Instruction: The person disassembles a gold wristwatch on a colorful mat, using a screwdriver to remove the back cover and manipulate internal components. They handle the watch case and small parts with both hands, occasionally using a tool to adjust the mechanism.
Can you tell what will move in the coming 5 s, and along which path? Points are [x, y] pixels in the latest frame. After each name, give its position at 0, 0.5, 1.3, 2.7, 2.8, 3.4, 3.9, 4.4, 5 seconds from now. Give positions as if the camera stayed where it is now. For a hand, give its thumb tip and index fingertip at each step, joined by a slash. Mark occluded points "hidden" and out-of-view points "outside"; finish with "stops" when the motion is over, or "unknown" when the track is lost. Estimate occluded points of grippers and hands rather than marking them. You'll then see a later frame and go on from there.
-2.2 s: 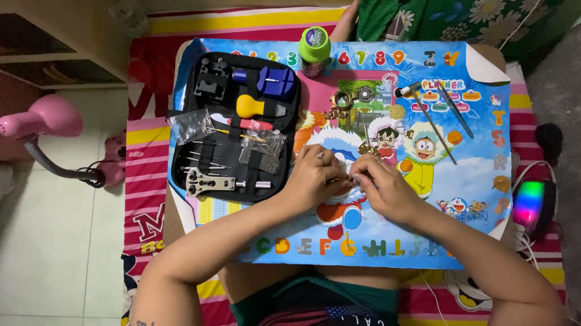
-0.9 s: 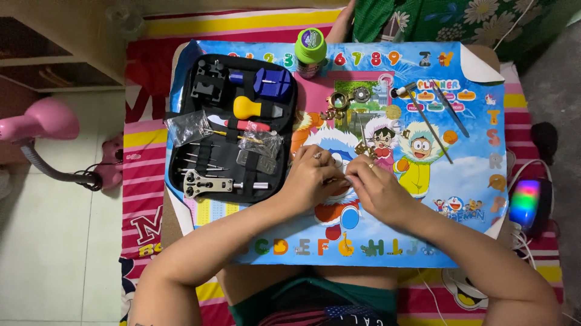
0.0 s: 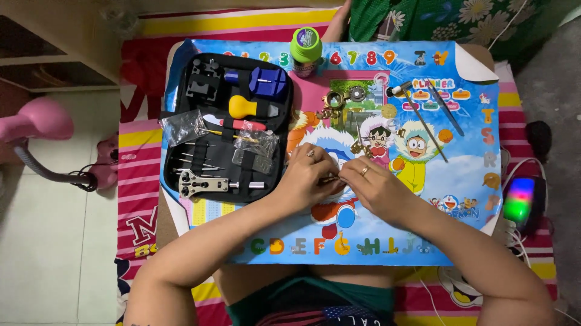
small watchmaker's hammer: [421, 121] [421, 121] [423, 115] [386, 144] [378, 153] [374, 170] stops
right hand: [347, 178]/[337, 173] [346, 182]/[339, 175] [439, 117]/[441, 108] [390, 146]/[383, 145] [386, 153]/[380, 153] [380, 171]/[376, 172] stops

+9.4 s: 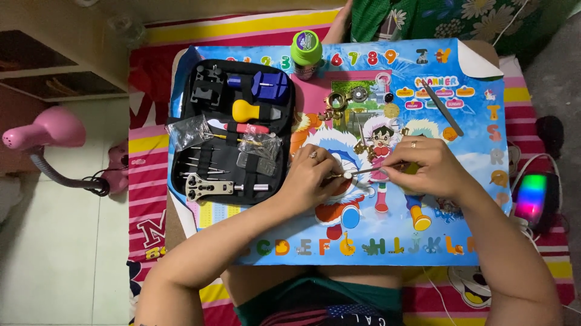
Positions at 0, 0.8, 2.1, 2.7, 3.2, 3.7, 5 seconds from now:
small watchmaker's hammer: [380, 168] [382, 163] [425, 101] [415, 101] stops
gold watch band piece: [334, 177] [335, 173] [332, 152] [324, 156] [327, 155] [331, 161] [332, 154]
left hand: [342, 177]/[339, 174] [341, 176]/[337, 171] [332, 154]/[332, 151] [331, 159]/[335, 152] [330, 161]/[334, 147] [329, 165]/[338, 151] [327, 157]/[337, 150]
right hand: [387, 167]/[384, 168] [387, 160]/[383, 163] [417, 120]/[409, 118] [408, 120]/[400, 117] [393, 113]/[394, 118] [392, 113]/[391, 112] [408, 125]/[408, 119]

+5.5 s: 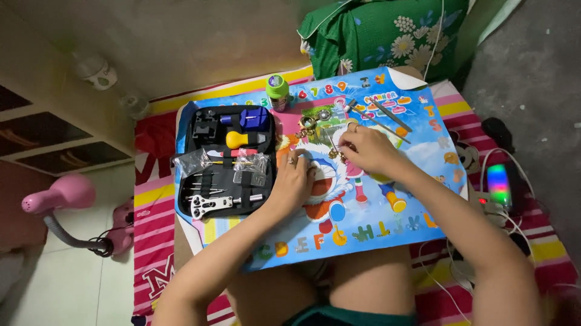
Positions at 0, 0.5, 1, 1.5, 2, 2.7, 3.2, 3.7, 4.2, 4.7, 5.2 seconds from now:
gold watch band piece: [311, 165] [315, 160] [318, 163] [320, 167] [320, 170] [324, 168] [316, 175] stops
left hand: [312, 169]/[308, 168] [315, 166]/[312, 163] [317, 166]/[317, 163] [316, 171]/[320, 164] [320, 173]/[322, 168] [322, 173]/[322, 172] stops
right hand: [342, 149]/[343, 147] [350, 152]/[348, 150] [332, 170]/[332, 166] [331, 166]/[326, 160] [331, 168]/[325, 167] [331, 168]/[324, 173] [356, 135]/[356, 134] [352, 144]/[348, 144] [359, 146]/[355, 151] [365, 138]/[359, 141] [359, 137]/[358, 142]

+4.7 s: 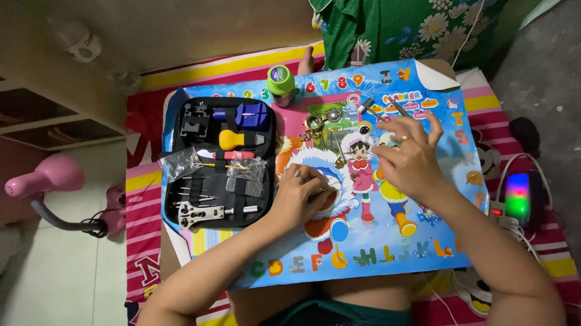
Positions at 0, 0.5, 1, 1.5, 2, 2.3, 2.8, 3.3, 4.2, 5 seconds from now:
right hand: [382, 149]/[374, 152] [375, 150]/[374, 155] [340, 190]/[338, 195] [341, 188]/[332, 189] [339, 193]/[332, 193] [339, 193]/[332, 195] [338, 192]/[332, 195] [339, 191]/[334, 194] [344, 192]/[334, 193] [340, 196]/[331, 194]

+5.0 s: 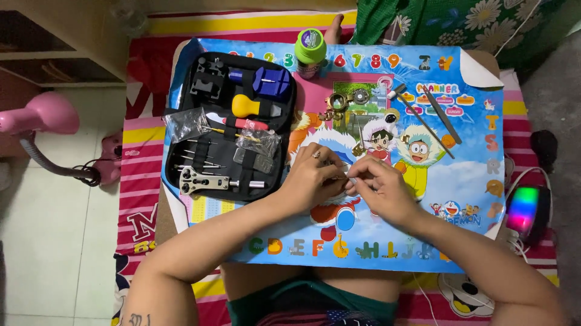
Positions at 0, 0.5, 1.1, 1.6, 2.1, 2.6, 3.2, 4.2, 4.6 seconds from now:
small watchmaker's hammer: [423, 122] [423, 122] [423, 122] [423, 122] [423, 122] [423, 122] [423, 122] [437, 136] [383, 162]
right hand: [356, 179]/[347, 176] [353, 179]/[345, 177] [351, 179]/[346, 179] [350, 183]/[345, 178] [350, 177]/[347, 174] [350, 176]/[347, 175] [353, 177]/[350, 177] [430, 143]/[426, 134] [420, 156]/[405, 152]

